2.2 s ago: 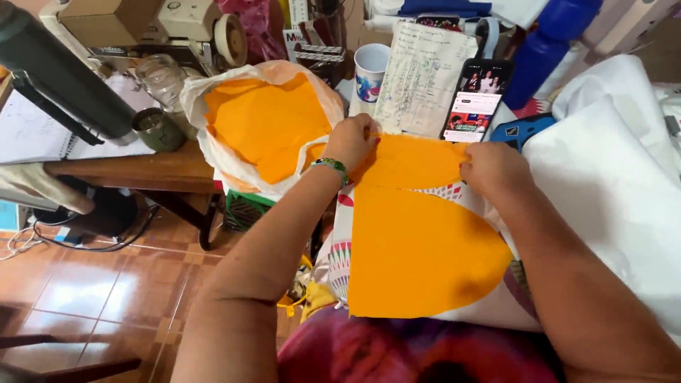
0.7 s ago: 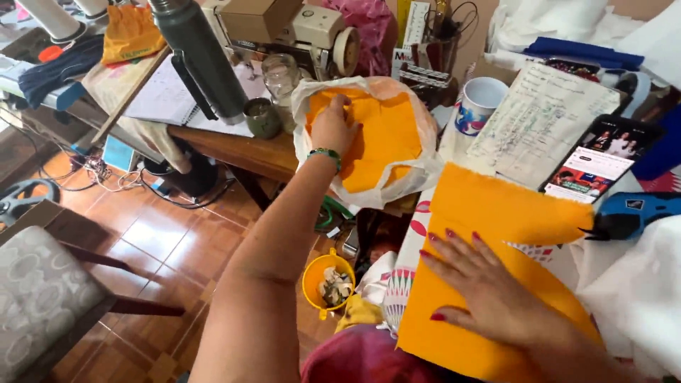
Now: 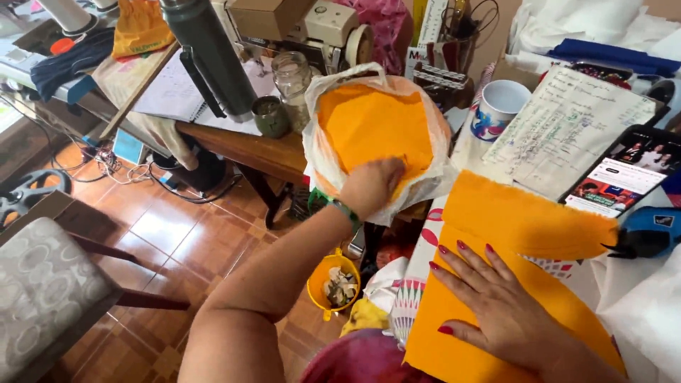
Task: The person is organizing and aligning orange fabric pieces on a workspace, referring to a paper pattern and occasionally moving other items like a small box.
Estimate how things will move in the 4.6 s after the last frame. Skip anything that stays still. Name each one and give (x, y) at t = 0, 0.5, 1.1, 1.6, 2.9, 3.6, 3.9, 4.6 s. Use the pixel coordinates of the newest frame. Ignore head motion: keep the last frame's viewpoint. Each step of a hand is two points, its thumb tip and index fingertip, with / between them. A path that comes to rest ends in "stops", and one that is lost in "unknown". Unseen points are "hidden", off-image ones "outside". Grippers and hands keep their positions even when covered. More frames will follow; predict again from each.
curved orange fabric strip: hidden hidden (501, 199) (519, 268) (523, 227) (516, 221) stops
left hand: (408, 172)/(402, 174) (367, 135)/(364, 123) (459, 226)/(477, 210) (485, 278)/(490, 250) (460, 207)/(459, 203) (357, 167)/(357, 126) (355, 150)/(359, 129) (357, 136)/(349, 129)
right hand: (441, 328)/(430, 268) (440, 329)/(431, 271) (546, 257)/(480, 237) (549, 252)/(543, 234) (497, 269)/(491, 227) (464, 300)/(455, 248) stops

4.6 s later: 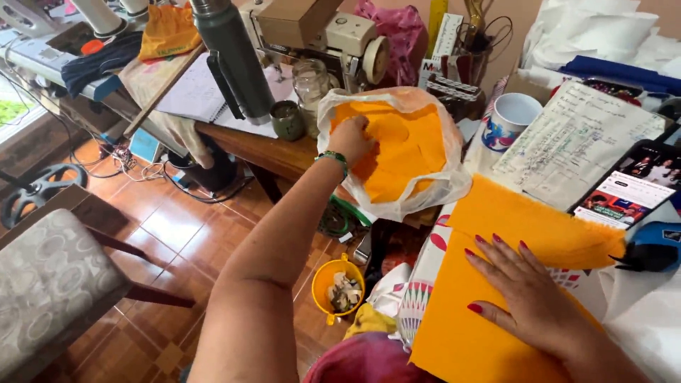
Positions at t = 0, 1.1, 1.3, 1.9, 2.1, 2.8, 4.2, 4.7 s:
curved orange fabric strip: hidden hidden hidden (455, 156) (540, 247) (510, 230) (533, 226) (529, 228)
left hand: (373, 142)/(366, 136) (371, 168)/(374, 139) (359, 155)/(370, 133) (455, 137)/(448, 122) (520, 223)/(502, 200) (501, 206)/(498, 206) (381, 142)/(369, 126) (371, 130)/(355, 124)
right hand: (474, 306)/(466, 255) (473, 308)/(466, 256) (472, 308)/(466, 256) (494, 287)/(524, 231) (504, 281)/(571, 220) (559, 264)/(565, 238) (523, 265)/(515, 236) (522, 266)/(515, 235)

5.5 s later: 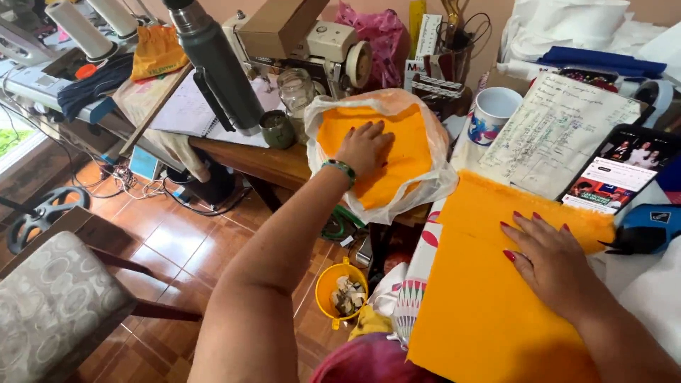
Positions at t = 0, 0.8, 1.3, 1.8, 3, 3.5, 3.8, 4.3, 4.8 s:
white plastic bag of orange fabric: (378, 155) (376, 154) (380, 149) (381, 148) (404, 173) stops
handwritten paper sheet: (559, 133) (559, 133) (559, 133) (559, 133) (559, 133) (559, 133) (548, 146) (558, 184) (493, 310)
left hand: (385, 162)/(393, 134) (376, 237)/(364, 191) (336, 112)/(339, 119) (325, 103)/(329, 87) (508, 357)/(509, 282) (566, 146)/(586, 101) (579, 107)/(579, 86) (501, 142)/(493, 110) (455, 309)/(440, 264)
right hand: (512, 254)/(502, 225) (511, 256)/(499, 223) (510, 255)/(498, 225) (505, 253)/(496, 226) (502, 345)/(508, 293) (508, 344)/(512, 292) (512, 349)/(514, 294) (569, 319)/(575, 272) (556, 336)/(579, 291)

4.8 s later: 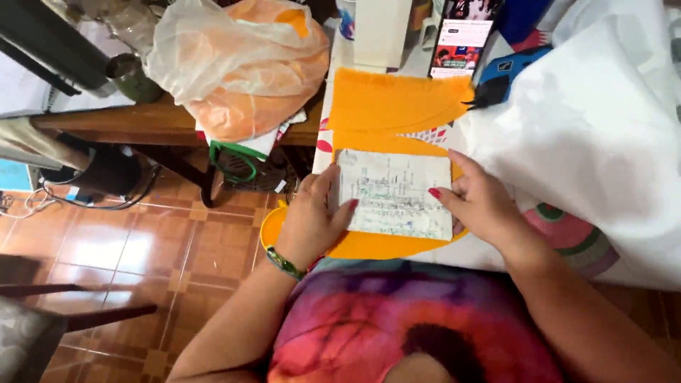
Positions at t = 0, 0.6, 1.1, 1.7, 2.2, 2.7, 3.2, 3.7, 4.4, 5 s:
handwritten paper sheet: (394, 195) (396, 200) (408, 199) (395, 199) (395, 194) (390, 192) stops
left hand: (353, 202)/(333, 167) (337, 231)/(326, 235) (282, 219)/(282, 213) (316, 215)/(315, 186) (358, 219)/(352, 172) (355, 218)/(356, 169) (357, 217)/(358, 169) (355, 213)/(357, 168) (353, 219)/(350, 168) (353, 217)/(349, 169)
right hand: (437, 196)/(451, 153) (440, 195)/(449, 153) (440, 194)/(449, 151) (436, 194)/(446, 149) (434, 190)/(442, 155) (465, 180)/(465, 149) (432, 233)/(431, 198) (429, 234)/(427, 198) (430, 235)/(426, 197) (446, 221)/(428, 197)

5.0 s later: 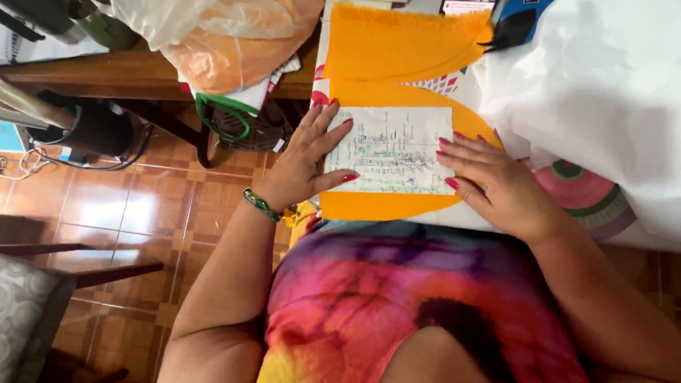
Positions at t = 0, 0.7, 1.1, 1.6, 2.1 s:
handwritten paper sheet: (389, 150) (388, 154) (388, 153) (390, 152) (407, 160)
left hand: (354, 177)/(351, 124) (337, 162)/(343, 126) (336, 160)/(341, 123) (335, 155)/(342, 120) (420, 174)/(440, 126)
right hand: (455, 181)/(437, 155) (455, 186)/(435, 159) (455, 192)/(435, 160) (450, 199)/(436, 160) (451, 198)/(436, 162)

